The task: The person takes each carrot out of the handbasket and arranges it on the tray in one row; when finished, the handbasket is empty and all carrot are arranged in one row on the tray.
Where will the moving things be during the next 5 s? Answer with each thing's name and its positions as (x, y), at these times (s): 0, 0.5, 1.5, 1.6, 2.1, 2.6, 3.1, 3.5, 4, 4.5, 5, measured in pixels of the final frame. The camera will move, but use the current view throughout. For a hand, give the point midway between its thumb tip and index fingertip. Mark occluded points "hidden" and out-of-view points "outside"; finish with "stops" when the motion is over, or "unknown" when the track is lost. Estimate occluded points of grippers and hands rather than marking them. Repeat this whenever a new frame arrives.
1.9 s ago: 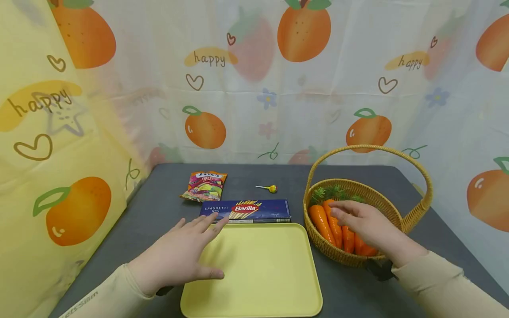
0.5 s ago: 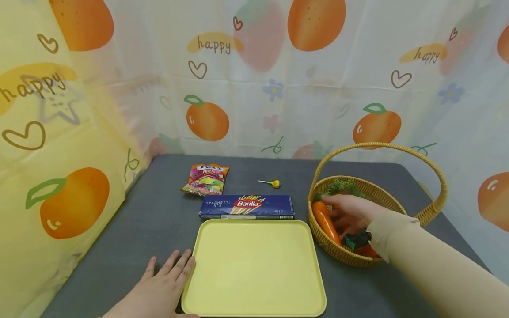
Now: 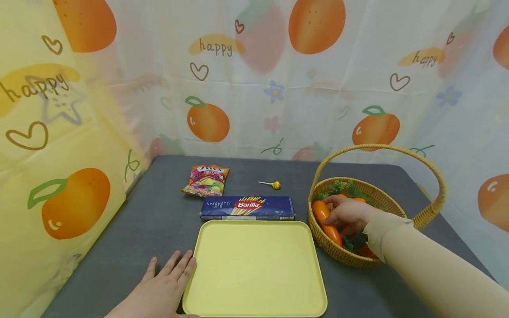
orange carrot with green top: (326, 221) (332, 213) (267, 247) (254, 248) (212, 256) (206, 267) stops
right hand: (317, 212) (323, 199) (262, 226) (249, 229) (211, 239) (203, 247) (207, 235) (221, 226) (264, 191) (334, 172) (358, 178)

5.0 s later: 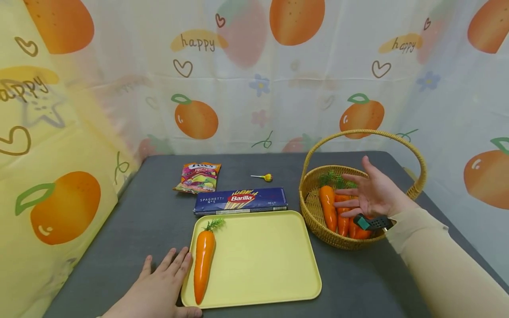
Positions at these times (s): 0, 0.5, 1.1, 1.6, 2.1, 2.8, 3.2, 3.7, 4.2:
orange carrot with green top: (328, 207) (324, 204) (316, 201) (316, 195) (324, 189) (307, 211) (279, 228) (245, 245) (227, 253)
right hand: (346, 165) (334, 169) (311, 186) (311, 185) (319, 178) (302, 195) (274, 211) (241, 229) (223, 237)

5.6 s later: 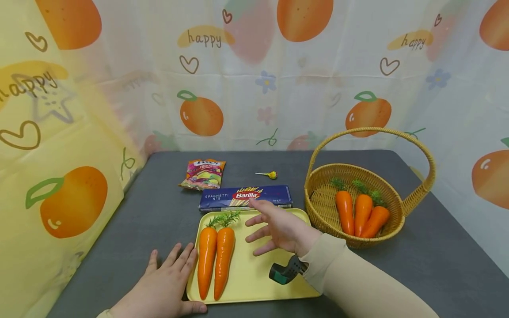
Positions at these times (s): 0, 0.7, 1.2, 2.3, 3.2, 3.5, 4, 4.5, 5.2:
orange carrot with green top: (345, 210) (345, 210) (345, 210) (334, 210) (322, 204) (321, 203) (324, 199) (333, 194) (315, 212)
right hand: (246, 201) (298, 167) (336, 163) (340, 179) (315, 192) (314, 194) (318, 186) (327, 179) (309, 194)

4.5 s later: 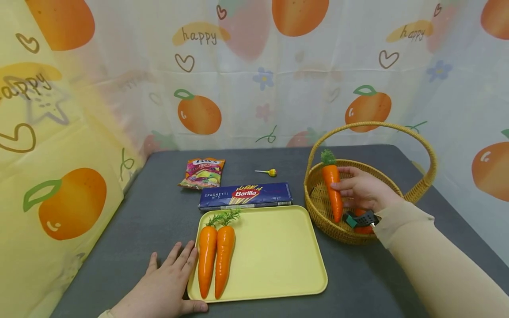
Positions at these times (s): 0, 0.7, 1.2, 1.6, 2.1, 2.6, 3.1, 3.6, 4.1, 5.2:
orange carrot with green top: (333, 191) (315, 209) (280, 239) (259, 249) (248, 256) (241, 256) stops
right hand: (327, 176) (309, 191) (275, 219) (254, 230) (241, 236) (241, 235) (248, 215) (274, 183) (339, 163) (376, 176)

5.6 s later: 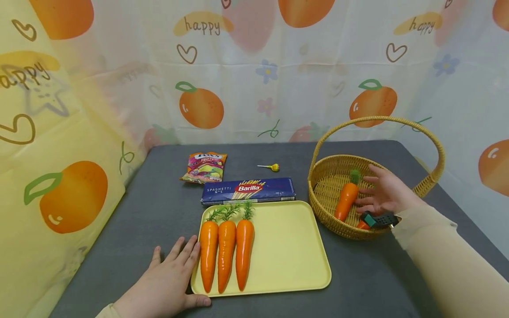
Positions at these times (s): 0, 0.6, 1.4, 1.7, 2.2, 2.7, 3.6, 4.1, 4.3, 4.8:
orange carrot with green top: (346, 201) (331, 195) (323, 188) (326, 184) (331, 185) (315, 210) (277, 242) (262, 251) stops
right hand: (363, 170) (332, 172) (315, 177) (318, 171) (322, 169) (307, 191) (268, 223) (259, 225) (262, 220) (284, 196)

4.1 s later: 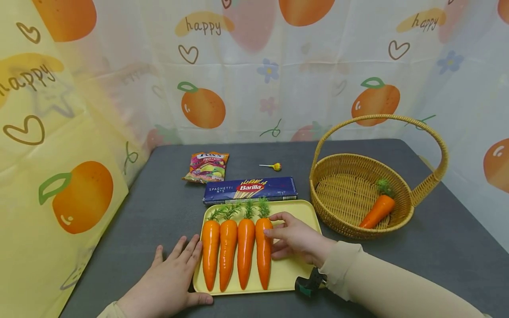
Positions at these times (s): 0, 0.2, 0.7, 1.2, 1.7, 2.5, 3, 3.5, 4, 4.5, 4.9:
orange carrot with green top: (379, 211) (379, 211) (379, 211) (377, 211) (376, 211) (355, 202) (337, 194) (332, 193) (325, 192) (325, 187) (333, 178)
right hand: (261, 225) (264, 219) (286, 196) (362, 167) (404, 172) (371, 178) (344, 177) (332, 173) (318, 180) (317, 179) (325, 165)

